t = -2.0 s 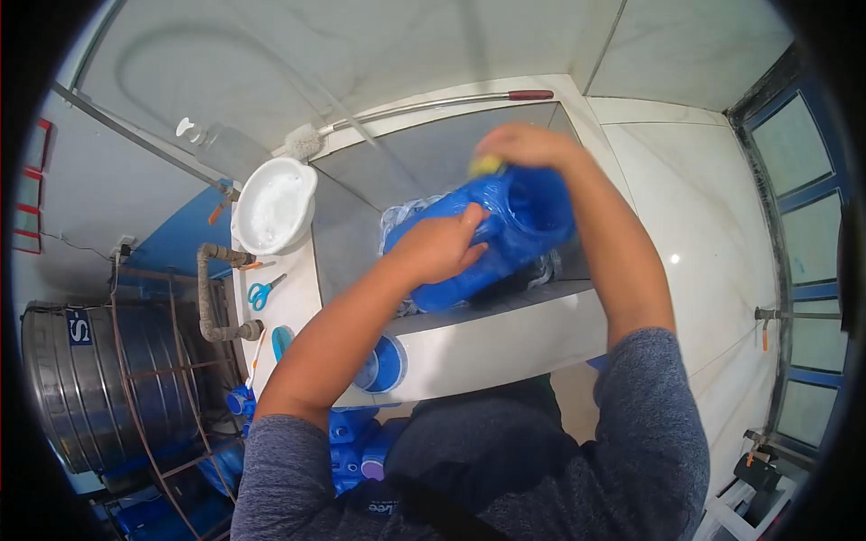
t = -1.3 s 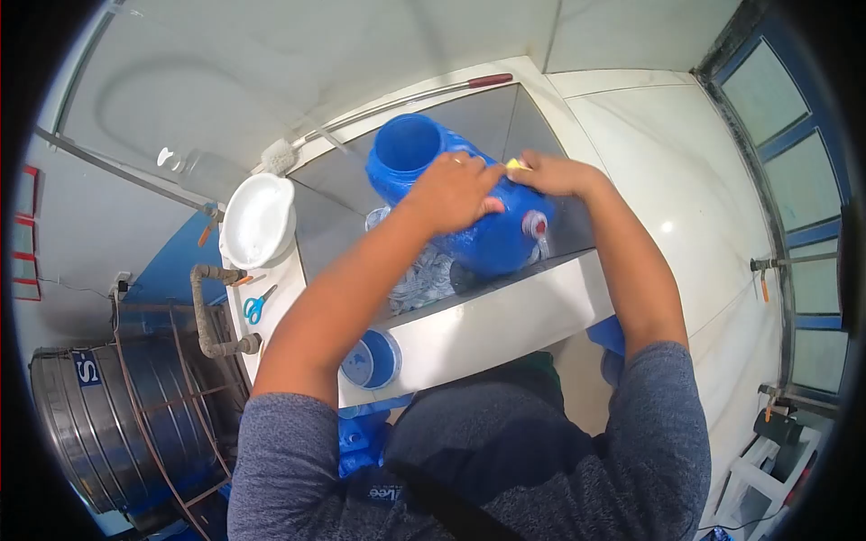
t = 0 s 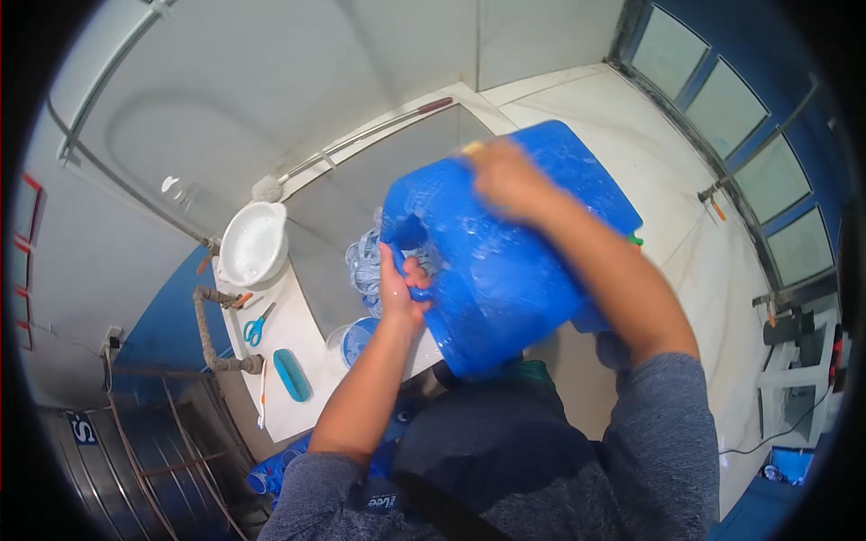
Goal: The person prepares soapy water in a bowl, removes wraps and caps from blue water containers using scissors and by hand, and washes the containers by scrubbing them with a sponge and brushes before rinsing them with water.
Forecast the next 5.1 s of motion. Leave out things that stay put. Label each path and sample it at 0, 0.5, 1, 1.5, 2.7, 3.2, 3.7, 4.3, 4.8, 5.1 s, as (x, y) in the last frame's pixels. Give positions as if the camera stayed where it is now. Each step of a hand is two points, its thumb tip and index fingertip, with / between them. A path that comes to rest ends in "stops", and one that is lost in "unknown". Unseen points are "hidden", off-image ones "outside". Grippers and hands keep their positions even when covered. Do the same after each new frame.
large blue water container: (507, 250) (502, 223) (494, 219) (493, 225) (510, 239) (512, 231) (498, 213) (389, 231) (386, 216) (382, 222)
yellow sponge: (474, 150) (432, 203) (407, 243) (566, 259) (491, 248) (417, 214) (448, 225) (254, 255) stops
left hand: (373, 242)/(402, 265) (381, 221)/(402, 243) (370, 223)/(390, 228) (384, 232)/(405, 237) (478, 355)/(483, 348) (465, 339)/(457, 334) (476, 328)/(473, 319) (411, 188)/(397, 184) (359, 169)/(350, 183) (349, 180)/(332, 184)
right hand: (491, 181)/(479, 167) (491, 221)/(480, 204) (472, 258)/(463, 243) (568, 264)/(592, 242) (523, 269)/(500, 248) (453, 213)/(439, 193) (460, 258)/(421, 236) (266, 149)/(268, 147) (289, 147)/(289, 148) (293, 153)/(291, 155)

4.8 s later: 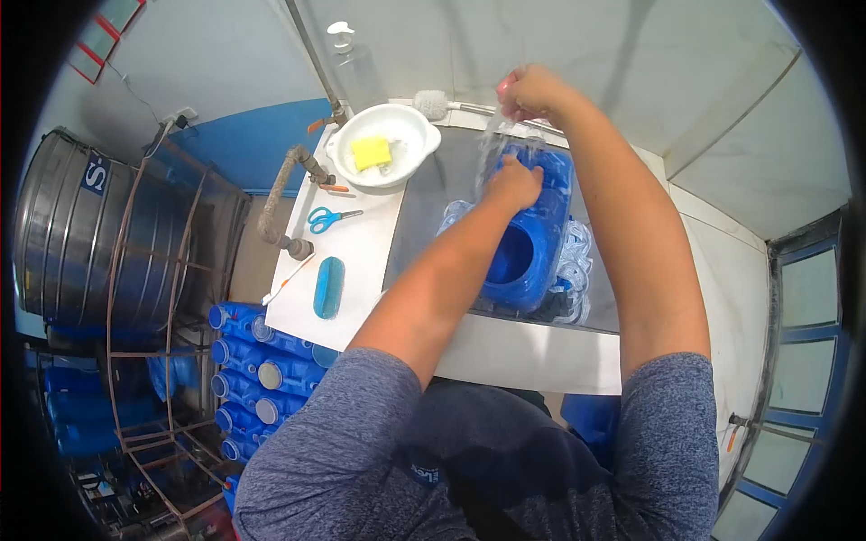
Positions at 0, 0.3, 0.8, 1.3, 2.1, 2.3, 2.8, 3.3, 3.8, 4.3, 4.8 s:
large blue water container: (525, 227) (518, 231) (525, 235) (534, 252) (541, 240) (537, 225) (549, 215) (544, 220) (575, 228) (616, 261) (623, 271)
left hand: (538, 168)/(517, 170) (522, 171)/(502, 157) (543, 195)/(545, 180) (314, 133)/(310, 128) (359, 112)/(353, 101) (501, 159)/(485, 152) (539, 145)/(538, 156) (522, 142)/(522, 152) (552, 184)/(546, 164) (560, 136)/(551, 152) (619, 212)/(607, 184)
right hand: (500, 99)/(498, 100) (499, 108)/(494, 107) (526, 171)/(538, 176) (542, 255)/(550, 237) (545, 229)/(558, 215) (544, 203)/(558, 197) (547, 207)/(556, 198) (540, 203)/(545, 201) (567, 207)/(577, 199) (711, 307)/(696, 292) (699, 314)/(685, 310)

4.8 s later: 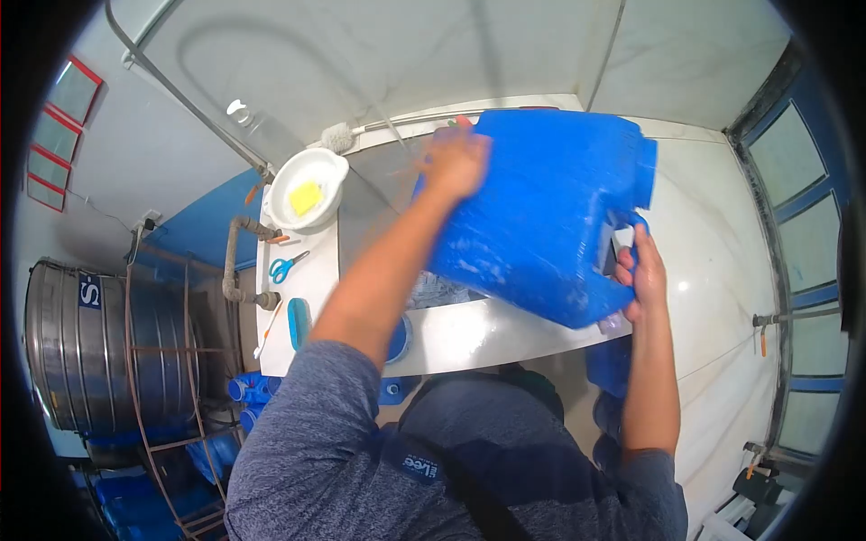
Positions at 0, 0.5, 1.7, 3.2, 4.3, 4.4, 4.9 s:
large blue water container: (541, 214) (507, 189) (422, 221) (445, 219) (328, 161) (312, 120) (373, 198)
left hand: (514, 160)/(499, 140) (514, 208)/(471, 204) (385, 200)/(375, 202) (437, 198)/(427, 173) (323, 231)/(354, 229) (315, 228)/(355, 222) (298, 205)/(323, 203)
right hand: (643, 224)/(629, 226) (573, 165)/(563, 163) (390, 145)/(400, 147) (361, 113)/(353, 110) (267, 79)/(262, 76) (199, 21)/(203, 24) (321, 96)/(346, 80)

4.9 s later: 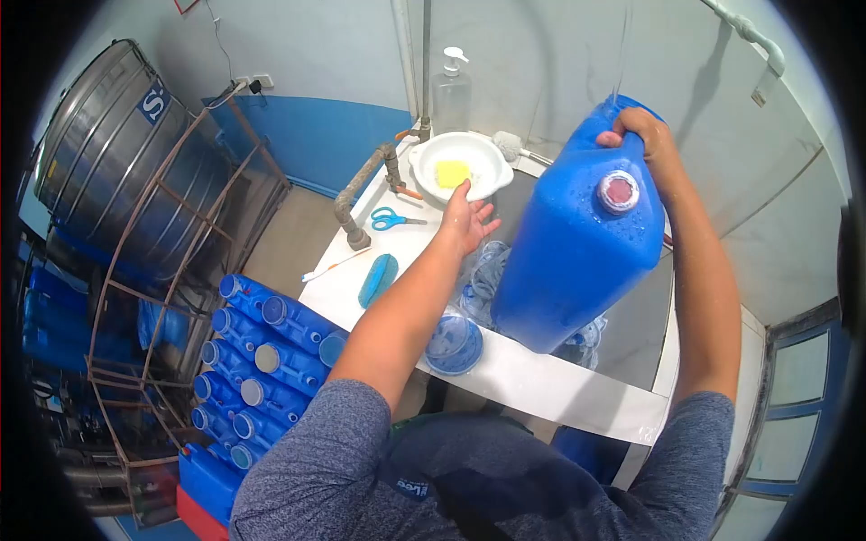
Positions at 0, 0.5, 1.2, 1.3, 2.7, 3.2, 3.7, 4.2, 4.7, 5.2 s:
large blue water container: (582, 237) (575, 227) (580, 114) (566, 145) (584, 189) (649, 243) (732, 341) (674, 528) outside outside
left hand: (464, 181)/(473, 193) (518, 233)/(522, 253) (486, 196)/(509, 213) (496, 215)/(516, 232) (451, 193)/(460, 166) (616, 227)/(611, 154) (721, 314)/(734, 256) outside/(683, 516) outside outside
right hand: (604, 135)/(625, 140) (576, 144)/(602, 141) outside (585, 12)/(579, 7) (585, 250)/(587, 241) (662, 339)/(664, 337) (732, 502)/(729, 478) unknown

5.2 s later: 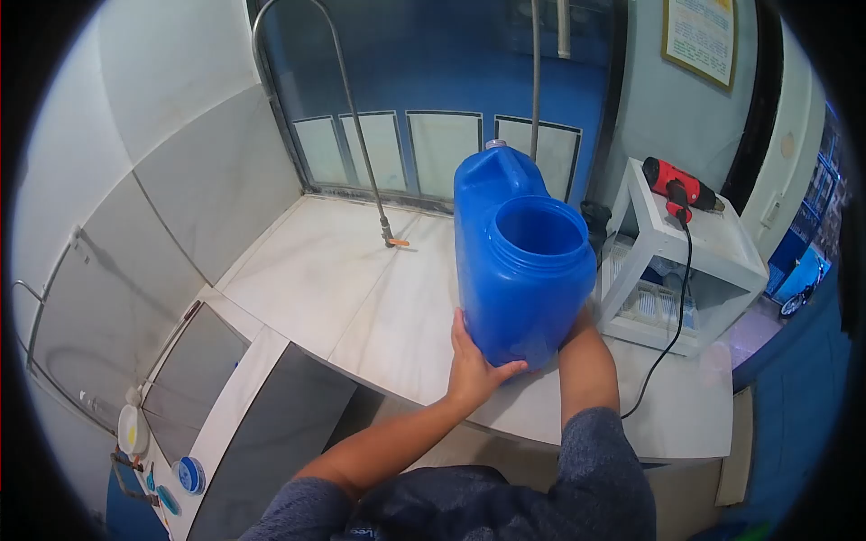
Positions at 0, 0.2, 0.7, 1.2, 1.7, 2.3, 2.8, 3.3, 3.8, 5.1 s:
large blue water container: (521, 264) (523, 259) (520, 250) (523, 248) (487, 244) stops
round blue lid: (191, 475) (191, 475) (191, 475) (191, 475) (191, 475) (190, 469) (174, 407) (173, 404) (171, 379) (161, 441)
clear plastic seal ring: hidden hidden hidden hidden hidden (177, 452) (154, 403) (162, 402) (152, 382) (172, 375)
left hand: (524, 363)/(458, 311) (528, 359)/(462, 312) (526, 346)/(464, 301) (510, 348)/(459, 300) (247, 444)/(248, 452) (194, 474)/(167, 451) (186, 464)/(162, 460) (168, 403)/(180, 411) (162, 378)/(171, 380) (149, 431)/(150, 431)
right hand: (548, 228)/(528, 232) (548, 227)/(529, 231) (571, 221)/(549, 225) (588, 28)/(572, 12) (390, 315)/(396, 295) (197, 429)/(191, 410) (161, 398)/(169, 393) (163, 392)/(172, 395) (174, 385)/(171, 378) (203, 374)/(202, 373)

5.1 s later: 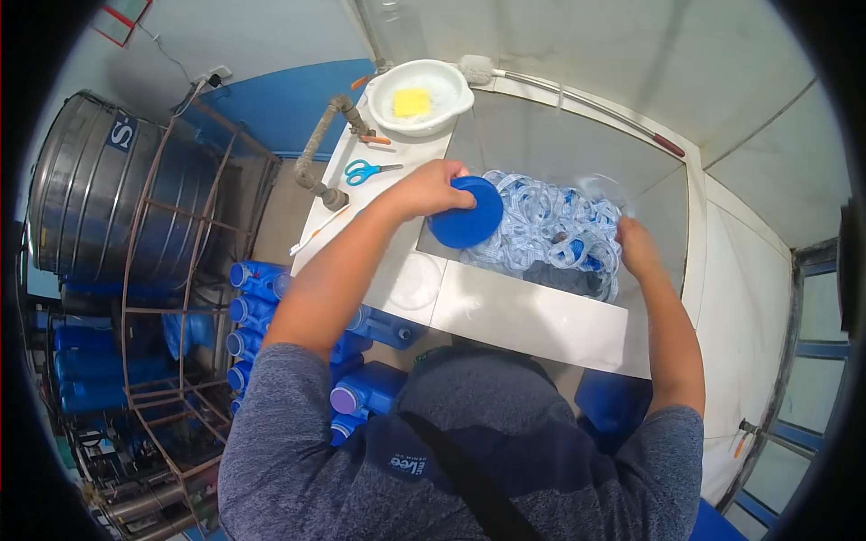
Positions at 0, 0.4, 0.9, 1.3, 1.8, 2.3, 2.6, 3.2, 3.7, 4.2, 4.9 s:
round blue lid: (465, 212) (428, 187) (277, 272) (338, 280) (340, 258) (349, 232) (387, 171) (506, 149) (464, 162) (336, 152) (563, 147)
teal scrub brush: (360, 234) (360, 234) (355, 246) (430, 73) (413, 74) (412, 90) (431, 112) (514, 150) (450, 128) (361, 208) (361, 208)
clear plastic seal ring: (599, 197) (572, 258) stops
left hand: (472, 196)/(468, 184) (424, 184)/(418, 180) (266, 260)/(266, 253) (328, 265)/(333, 254) (326, 247)/(330, 236) (330, 225)/(336, 217) (366, 159)/(384, 148) (433, 120)/(509, 125) (386, 133)/(469, 124) (260, 146)/(327, 123) (573, 124)/(571, 129)
right hand: (614, 238)/(615, 235) (507, 146)/(511, 145) (358, 239)/(349, 232) (429, 78)/(430, 64) (422, 80)/(417, 65) (423, 86)/(417, 73) (444, 111)/(445, 88) (524, 167)/(526, 131) (476, 153)/(476, 118) (416, 171)/(407, 162) (563, 108)/(561, 107)

